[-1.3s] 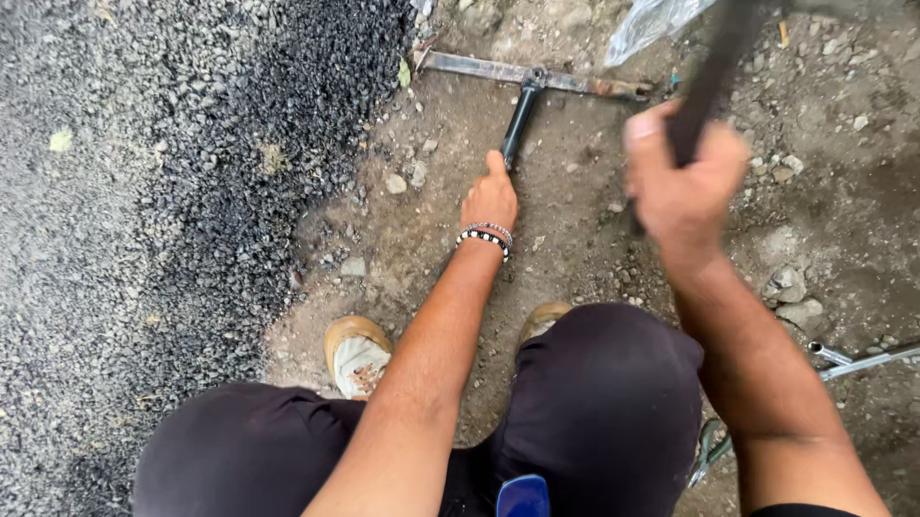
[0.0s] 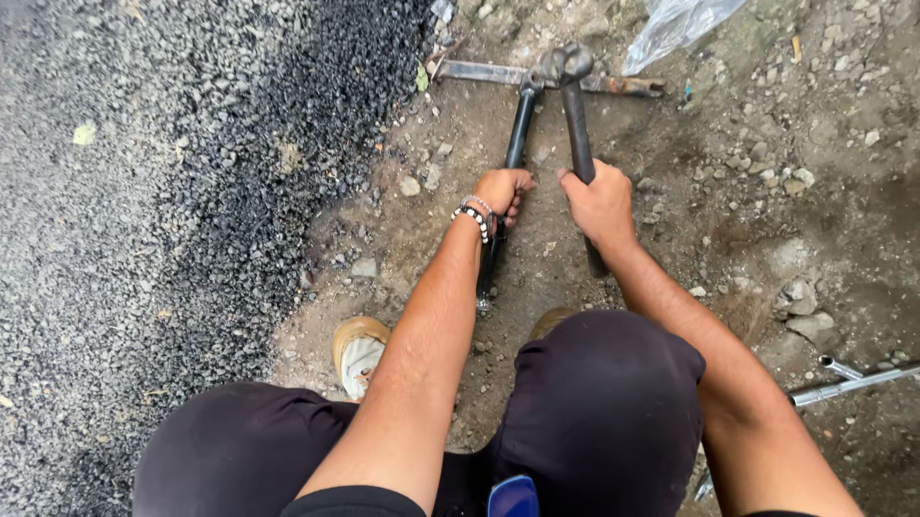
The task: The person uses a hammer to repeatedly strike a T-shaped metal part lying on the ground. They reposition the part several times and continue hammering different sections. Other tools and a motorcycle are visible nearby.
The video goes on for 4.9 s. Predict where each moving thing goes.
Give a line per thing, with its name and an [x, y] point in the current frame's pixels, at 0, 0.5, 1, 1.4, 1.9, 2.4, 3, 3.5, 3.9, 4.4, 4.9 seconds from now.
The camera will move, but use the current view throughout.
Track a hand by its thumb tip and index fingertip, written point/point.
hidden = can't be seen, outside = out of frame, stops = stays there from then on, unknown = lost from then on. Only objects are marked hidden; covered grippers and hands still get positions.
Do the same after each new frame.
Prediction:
hammer with dark handle: [578, 136] [741, 140] [620, 106] [590, 125] [603, 122] [689, 228] [800, 462] stops
black metal shaft with forked ends: [509, 187] [508, 189] [513, 185] [515, 183] [514, 183] [570, 160] outside outside outside outside outside
left hand: [532, 180]/[522, 191] [535, 179]/[519, 187] [543, 176]/[524, 182] [545, 166]/[528, 171] [546, 169]/[533, 179] [595, 151]/[579, 158] outside outside outside outside outside
right hand: [565, 172]/[579, 185] [610, 151]/[609, 168] [591, 158]/[595, 171] [575, 161]/[585, 174] [609, 136]/[612, 152] [656, 250]/[663, 260] outside outside outside outside outside

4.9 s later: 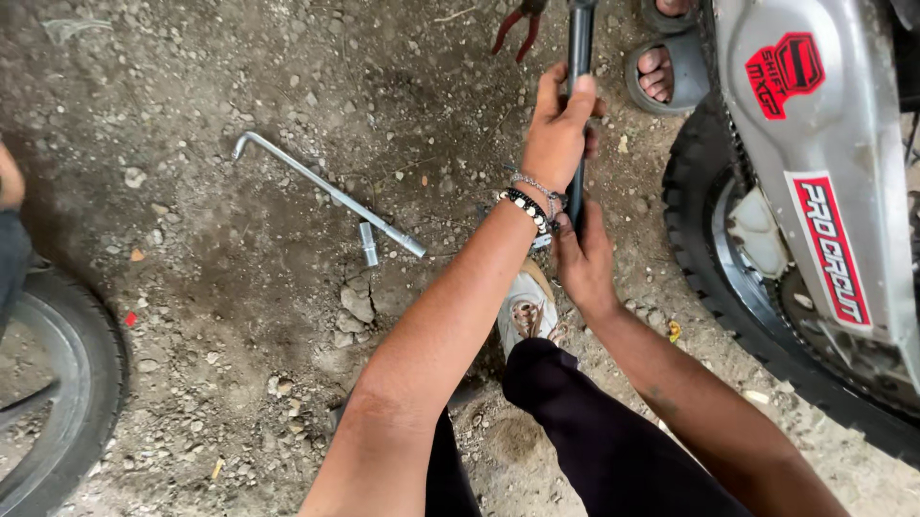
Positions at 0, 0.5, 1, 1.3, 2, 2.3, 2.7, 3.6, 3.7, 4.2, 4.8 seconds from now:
black metal shaft with forked ends: [578, 122] [562, 122] [552, 127] [556, 134] [551, 146] [553, 139] [564, 135] [561, 130] [562, 130] [550, 139] [537, 134]
left hand: [592, 82]/[580, 74] [579, 73]/[561, 47] [582, 53]/[541, 14] [588, 40]/[541, 0] [581, 40]/outside [581, 38]/outside [589, 41]/outside [591, 43]/outside [590, 41]/outside [581, 34]/outside [569, 40]/[553, 5]
right hand: [559, 215]/[563, 203] [547, 211]/[545, 187] [543, 202]/[531, 189] [549, 203]/[538, 195] [539, 204]/[529, 195] [542, 203]/[534, 187] [560, 201]/[550, 191] [560, 198]/[554, 196] [560, 199]/[553, 196] [540, 201]/[532, 194] [508, 216]/[510, 179]

